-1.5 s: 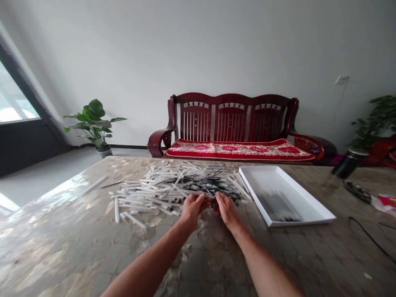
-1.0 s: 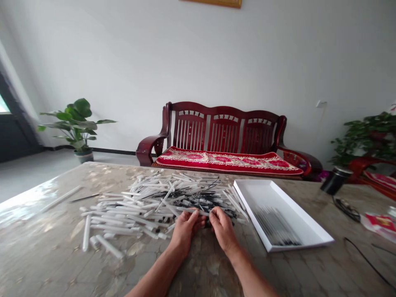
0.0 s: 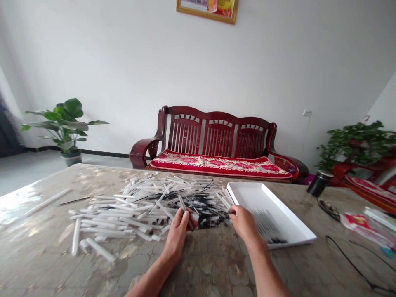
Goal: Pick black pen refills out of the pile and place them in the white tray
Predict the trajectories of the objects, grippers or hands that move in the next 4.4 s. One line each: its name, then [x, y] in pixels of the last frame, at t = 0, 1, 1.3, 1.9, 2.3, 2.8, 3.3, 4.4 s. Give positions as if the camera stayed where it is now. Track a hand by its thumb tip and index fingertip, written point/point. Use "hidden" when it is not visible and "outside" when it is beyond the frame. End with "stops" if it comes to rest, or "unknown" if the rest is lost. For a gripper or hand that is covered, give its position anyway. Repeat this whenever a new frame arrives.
translucent white pen barrel: [184, 209] [202, 220] [202, 219] [203, 218] [204, 219] [202, 218] [202, 212] [270, 202]
clear pen cap: [230, 212] [227, 205] [226, 206] [216, 206] [211, 211] hidden hidden hidden
left hand: [190, 210]/[192, 215] [199, 223]/[203, 223] [199, 223]/[203, 222] [198, 223]/[203, 221] [198, 224]/[203, 222] [195, 223]/[200, 220] [197, 221]/[197, 213] [191, 217]/[193, 215]
right hand: [232, 214]/[227, 214] [225, 205]/[224, 204] [225, 207]/[223, 206] [216, 205]/[216, 204] [210, 209]/[210, 210] [209, 210]/[210, 213] [199, 214]/[199, 214] [265, 199]/[266, 200]

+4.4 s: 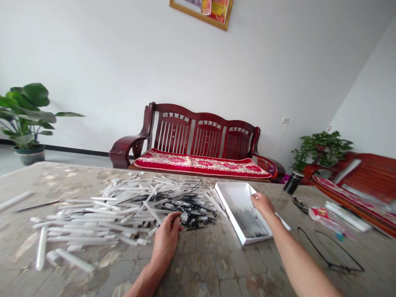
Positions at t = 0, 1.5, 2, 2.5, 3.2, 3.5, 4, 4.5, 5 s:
translucent white pen barrel: hidden hidden hidden hidden [185, 214] [188, 214] [166, 213] [164, 217] [170, 219]
black pen refill: hidden hidden hidden hidden hidden hidden [187, 207] [198, 206] [192, 209]
left hand: [180, 218]/[182, 215] [174, 218]/[177, 216] [175, 219]/[179, 216] [176, 220]/[180, 217] [183, 215]/[189, 210] [187, 216]/[184, 219] [177, 212]/[172, 214] [176, 212]/[171, 215] [180, 216]/[176, 216]
right hand: [250, 198]/[250, 199] [212, 209]/[209, 206] unknown

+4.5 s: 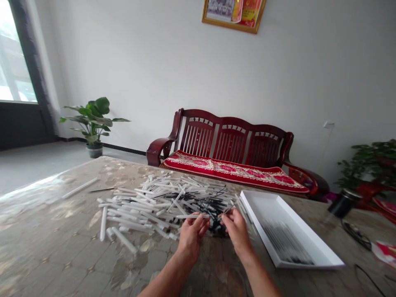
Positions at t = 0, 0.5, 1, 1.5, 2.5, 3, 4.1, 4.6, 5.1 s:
translucent white pen barrel: [192, 216] [198, 219] [191, 216] [193, 216] [200, 218] [201, 219] [205, 220] stops
left hand: [204, 214]/[199, 215] [207, 218]/[204, 217] [199, 215]/[196, 213] [200, 217]/[197, 213] [209, 218]/[204, 216] [212, 218]/[206, 217] [215, 221]/[208, 221] stops
right hand: [224, 214]/[220, 212] [220, 215]/[216, 215] [224, 228]/[220, 226] [220, 222]/[217, 221] [218, 218]/[217, 216] [219, 218]/[217, 217] [222, 218]/[219, 229] [220, 219]/[218, 227] [221, 219]/[218, 231]

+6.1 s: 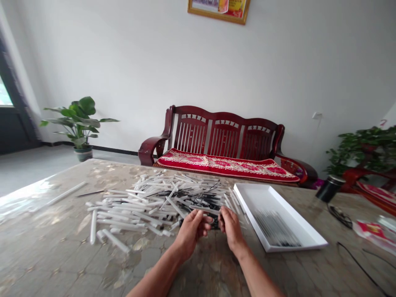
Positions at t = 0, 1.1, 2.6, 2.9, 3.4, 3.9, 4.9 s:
translucent white pen barrel: [201, 210] [183, 209] [194, 211] [194, 211] [196, 211] [201, 212] [250, 197]
clear pen cap: hidden [222, 214] [215, 210] [214, 211] [211, 212] hidden hidden
left hand: [207, 210]/[208, 215] [191, 205]/[188, 208] [195, 208]/[191, 210] [194, 208]/[191, 210] [197, 208]/[193, 210] [201, 210]/[197, 210] [218, 233]/[217, 228]
right hand: [220, 206]/[219, 219] [224, 215]/[217, 214] [215, 210]/[213, 208] [213, 212]/[213, 209] [211, 213]/[210, 211] [211, 211]/[212, 215] [249, 188]/[246, 191]

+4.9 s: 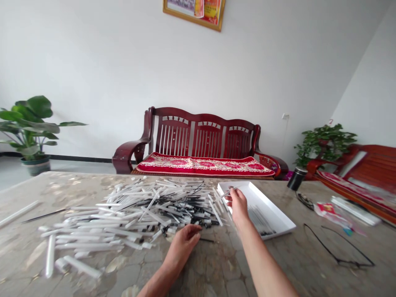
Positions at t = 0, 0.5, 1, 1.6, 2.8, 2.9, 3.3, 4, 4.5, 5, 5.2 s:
translucent white pen barrel: [231, 195] [263, 200] [262, 215] hidden hidden hidden hidden hidden hidden hidden hidden
translucent white pen barrel: hidden hidden hidden [216, 211] [171, 219] [172, 218] [172, 219] [178, 218] [175, 218] [180, 219] [181, 220]
black pen refill: [206, 240] [206, 240] [206, 240] [206, 240] [199, 229] [204, 214] [202, 209] [208, 209] hidden hidden hidden
left hand: [203, 235]/[202, 229] [200, 228]/[197, 228] [185, 218]/[183, 218] [185, 219]/[183, 219] [174, 216]/[174, 218] [174, 216]/[174, 218] [175, 217]/[174, 219] [182, 217]/[182, 218] [178, 217]/[177, 215] [182, 218]/[181, 218] [184, 217]/[182, 218]
right hand: [231, 186]/[228, 190] [263, 201]/[263, 205] [261, 211]/[259, 210] [223, 218]/[222, 218] [207, 230]/[201, 229] [207, 217]/[204, 219] [203, 207]/[204, 207] [208, 210]/[206, 210] [203, 226]/[200, 227] [202, 219]/[200, 220] [201, 217]/[201, 217]

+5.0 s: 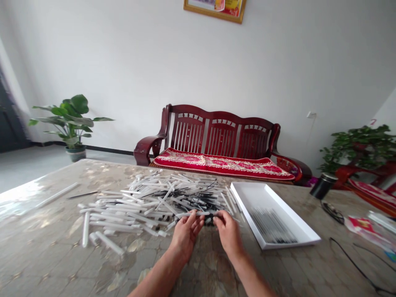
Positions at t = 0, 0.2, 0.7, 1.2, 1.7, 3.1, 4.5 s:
left hand: [195, 212]/[194, 213] [197, 212]/[195, 213] [198, 214]/[196, 213] [203, 213]/[200, 214] [202, 212]/[199, 215] [204, 214]/[200, 215] [193, 208]/[192, 211]
right hand: [215, 216]/[213, 217] [213, 214]/[213, 214] [215, 217]/[215, 214] [216, 216]/[211, 212] [216, 215]/[214, 224] [214, 214]/[214, 228] [239, 217]/[230, 211]

